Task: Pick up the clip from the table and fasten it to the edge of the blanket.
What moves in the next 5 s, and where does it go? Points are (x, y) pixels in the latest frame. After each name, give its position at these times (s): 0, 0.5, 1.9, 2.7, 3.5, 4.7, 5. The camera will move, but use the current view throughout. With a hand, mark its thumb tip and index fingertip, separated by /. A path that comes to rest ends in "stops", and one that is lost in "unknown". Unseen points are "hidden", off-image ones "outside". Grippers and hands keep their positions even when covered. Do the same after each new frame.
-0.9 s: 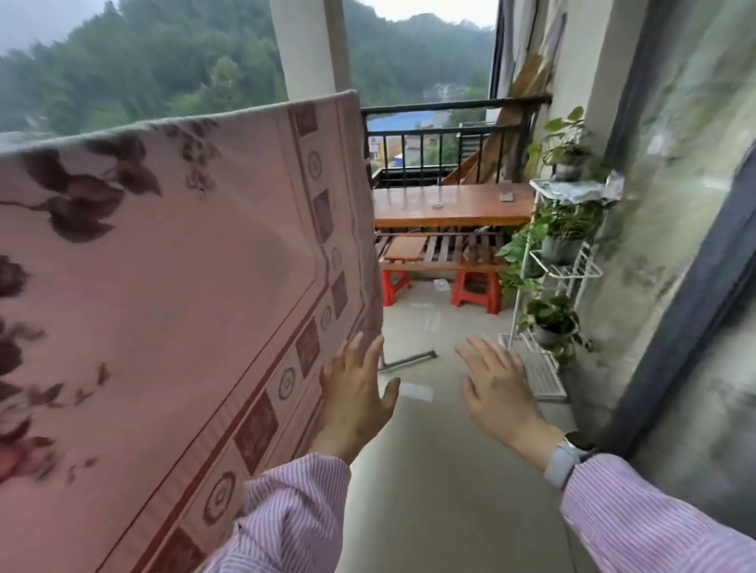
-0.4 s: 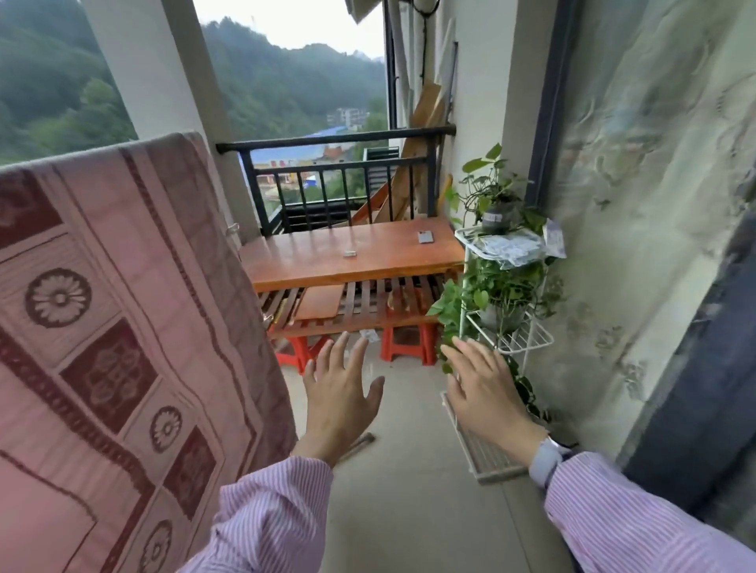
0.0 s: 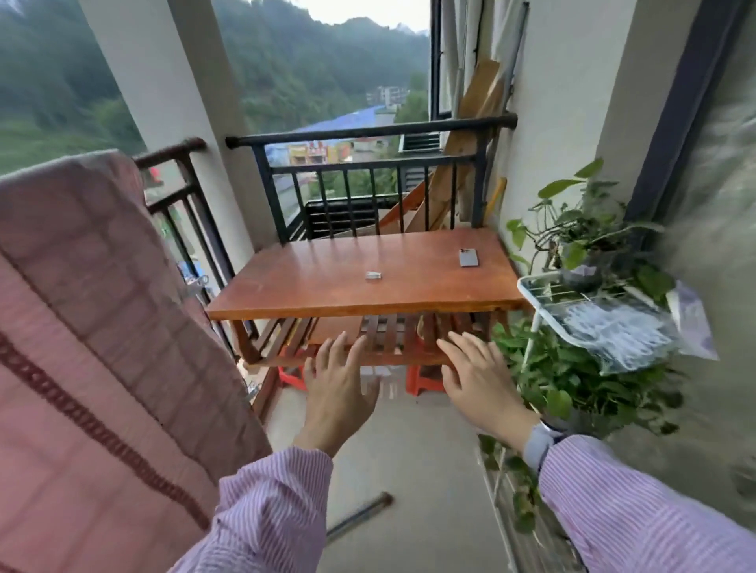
small gray plastic clip: (373, 275) (373, 275) (272, 229) (193, 342) hidden hidden hidden
left hand: (377, 371)/(362, 332) (336, 277)/(326, 261) (258, 248)/(244, 240) (209, 421)/(143, 442) unknown
right hand: (446, 366)/(440, 345) (378, 268)/(375, 260) (268, 232)/(265, 228) (190, 349)/(132, 357) unknown

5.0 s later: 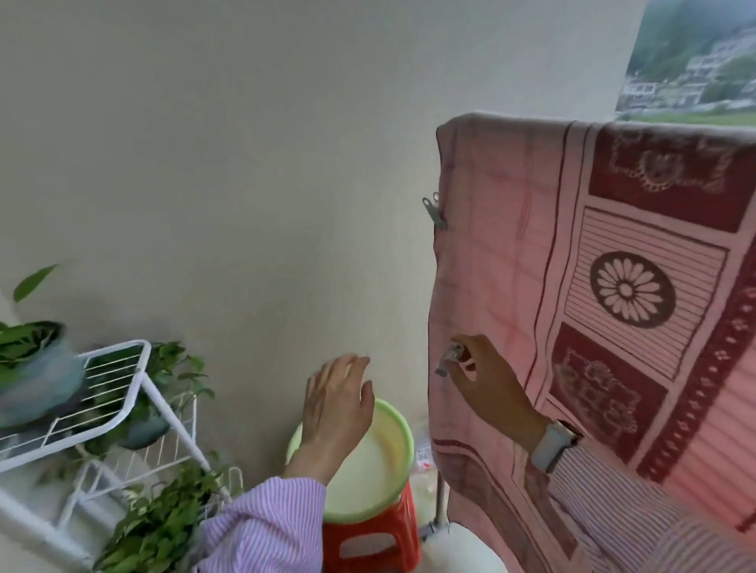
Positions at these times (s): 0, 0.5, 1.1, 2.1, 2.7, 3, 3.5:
small gray plastic clip: (450, 358) (438, 300) (445, 302) (426, 262) (427, 277) (424, 296) (421, 292)
left hand: (366, 390)/(367, 368) (431, 298)/(430, 284) (446, 290)/(443, 286) (436, 286)/(441, 288) (442, 314)/(440, 308) (436, 317)/(432, 311) (425, 312)/(425, 309)
right hand: (446, 359)/(449, 343) (439, 303)/(445, 291) (442, 300)/(456, 285) (428, 250)/(425, 251) (429, 267)/(428, 269) (426, 282)/(428, 290) (420, 287)/(422, 276)

